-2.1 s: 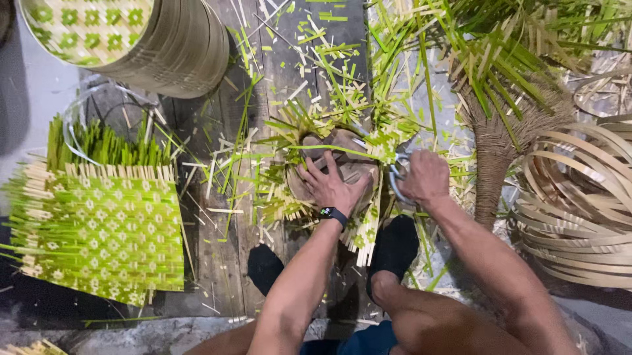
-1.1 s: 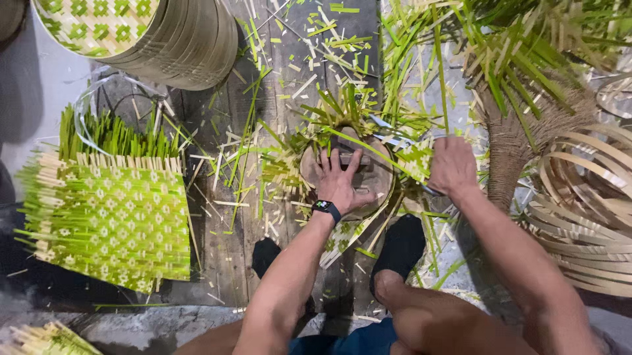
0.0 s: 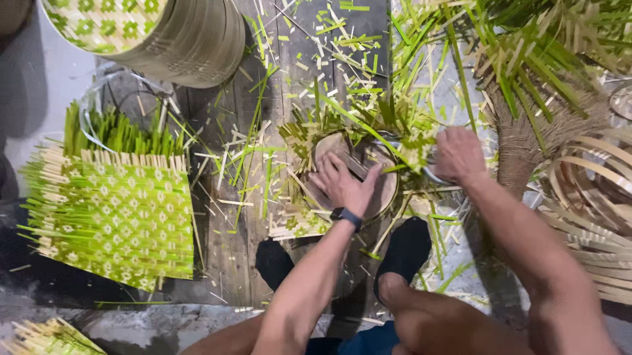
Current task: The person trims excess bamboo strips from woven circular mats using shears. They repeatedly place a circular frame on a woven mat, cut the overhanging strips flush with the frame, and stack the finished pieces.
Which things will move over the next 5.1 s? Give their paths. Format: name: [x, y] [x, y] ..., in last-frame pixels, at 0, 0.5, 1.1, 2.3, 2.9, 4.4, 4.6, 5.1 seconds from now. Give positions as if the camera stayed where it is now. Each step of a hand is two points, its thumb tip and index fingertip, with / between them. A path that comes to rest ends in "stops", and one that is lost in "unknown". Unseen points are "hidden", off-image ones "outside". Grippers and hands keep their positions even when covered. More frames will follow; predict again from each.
grey-handled metal shears: [415, 152] [411, 155] [394, 145] [396, 148] [392, 146] [398, 141] [425, 154] [510, 193]
round wooden mold block: [353, 176] [349, 179] [347, 182] [340, 184] [339, 185] [340, 181] [345, 180] [349, 175]
round woven bamboo tray: [353, 177] [349, 181] [347, 183] [340, 185] [339, 186] [340, 181] [345, 181] [349, 176]
ragged woven mat offcut: [417, 143] [401, 130] [408, 129] [406, 141] [388, 156] [427, 138] [477, 90] hidden
left hand: [378, 173]/[334, 150] [374, 186]/[343, 149] [364, 203]/[355, 155] [373, 191]/[348, 156] [367, 210]/[361, 166] [368, 198]/[347, 157] [370, 197]/[351, 159] [370, 174]/[334, 150]
right hand: [435, 157]/[444, 143] [423, 145]/[431, 142] [413, 146]/[416, 145] [409, 141]/[410, 140] [414, 145]/[421, 142] [432, 141]/[438, 135] [480, 109]/[491, 102] [485, 198]/[496, 192]

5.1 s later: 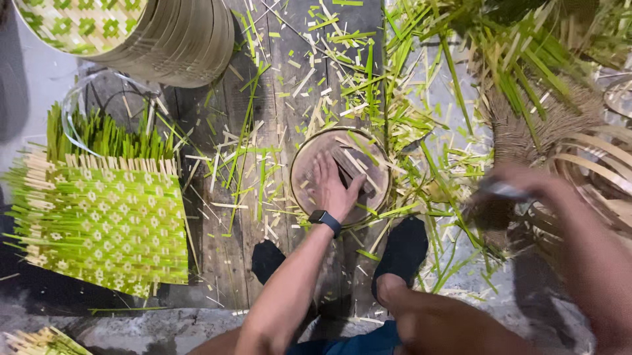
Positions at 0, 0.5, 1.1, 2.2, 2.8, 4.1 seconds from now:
grey-handled metal shears: [502, 191] [470, 113] [447, 135] stops
round wooden mold block: [340, 177] [348, 180] [348, 184] [341, 184] [340, 166] [351, 186]
round woven bamboo tray: [340, 177] [348, 181] [346, 185] [342, 184] [341, 166] [293, 178]
left hand: [361, 176]/[324, 152] [349, 148]/[330, 122] [365, 142]/[355, 137] [304, 206]/[304, 212] [326, 209]/[326, 215] [227, 160]/[239, 160]
right hand: [477, 197]/[488, 190] [471, 132]/[485, 128] [386, 174]/[392, 176] [380, 197]/[386, 197] [378, 191]/[385, 191] [381, 204]/[364, 198]

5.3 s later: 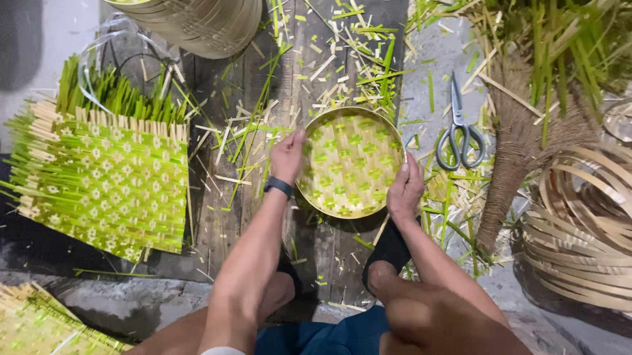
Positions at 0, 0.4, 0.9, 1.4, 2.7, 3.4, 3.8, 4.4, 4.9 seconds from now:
round woven bamboo tray: [350, 163] [339, 155] outside outside outside outside outside stops
left hand: [304, 131]/[300, 129] [399, 174]/[387, 148] [240, 65]/[254, 51] outside outside outside outside [86, 20]/[43, 11] [179, 183]/[166, 173]
right hand: [405, 165]/[407, 152] [415, 187]/[409, 177] [400, 199]/[398, 191] [397, 195]/[396, 188] outside outside outside outside [405, 167]/[411, 165]

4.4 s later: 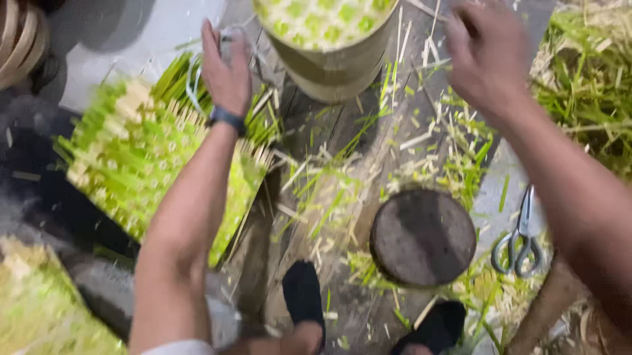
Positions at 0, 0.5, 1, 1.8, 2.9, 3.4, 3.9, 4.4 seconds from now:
square green woven mat: [143, 168] [180, 172] [436, 262] [431, 241] [432, 238] [441, 239] stops
left hand: [246, 47]/[209, 24] [243, 201]/[234, 188] [398, 313]/[415, 294] [359, 212]/[353, 206] [345, 195]/[324, 182] [343, 194]/[324, 182] [337, 194]/[322, 182] [333, 193]/[321, 182]
right hand: [462, 36]/[467, 47] [463, 265]/[464, 262] [491, 246]/[477, 245] [466, 261]/[474, 245] outside outside outside outside

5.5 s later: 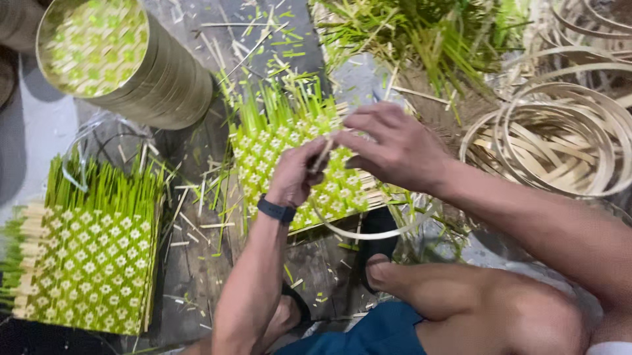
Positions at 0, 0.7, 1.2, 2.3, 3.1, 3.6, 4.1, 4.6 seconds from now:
single thin bamboo hoop: [370, 187] [367, 219] [296, 129] [294, 176] [295, 174] [298, 179] [295, 184] [301, 179]
left hand: [313, 138]/[327, 148] [263, 136]/[295, 176] [210, 142]/[229, 154] [250, 184]/[245, 182] [252, 188]/[245, 184] [256, 194]/[250, 188] [254, 198]/[250, 196] [275, 138]/[274, 135]
right hand: [354, 169]/[343, 139] [296, 174]/[286, 164] [362, 100]/[347, 116] [328, 158]/[332, 153] [330, 159]/[334, 153] [332, 161]/[337, 157] [329, 164]/[334, 160] [281, 224]/[275, 190]

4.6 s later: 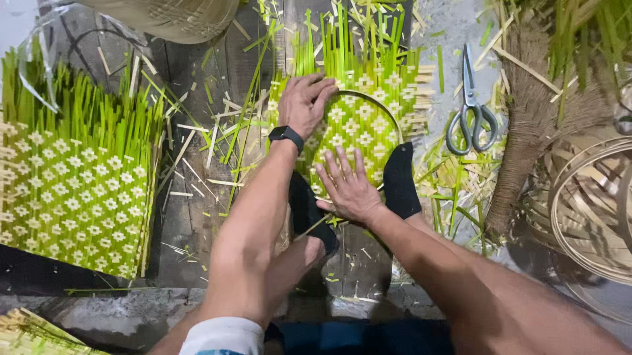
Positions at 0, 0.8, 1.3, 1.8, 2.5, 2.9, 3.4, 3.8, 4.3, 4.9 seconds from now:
square green woven mat: [351, 133] [347, 135] [343, 133] [339, 138] [346, 141] [341, 144] [335, 150] [328, 119] [340, 143] [354, 136]
single thin bamboo hoop: [351, 146] [342, 145] [338, 144] [336, 146] [344, 147] [343, 148] [335, 151] [328, 120] [340, 145] hidden
left hand: [332, 89]/[331, 82] [335, 84]/[335, 80] [334, 78]/[321, 94] [331, 84]/[321, 96] [330, 75]/[318, 72] [290, 109]/[292, 121] [285, 109]/[290, 121] [234, 119]/[241, 125] [281, 131]/[281, 125] [286, 124]/[287, 118]
right hand: [317, 203]/[318, 161] [355, 113]/[351, 97] [370, 89]/[376, 85] [374, 92]/[375, 103] [367, 75]/[369, 74] [295, 96]/[321, 96] [326, 93]/[328, 88] [545, 122]/[556, 126] [399, 151]/[399, 157] [449, 127]/[429, 126]

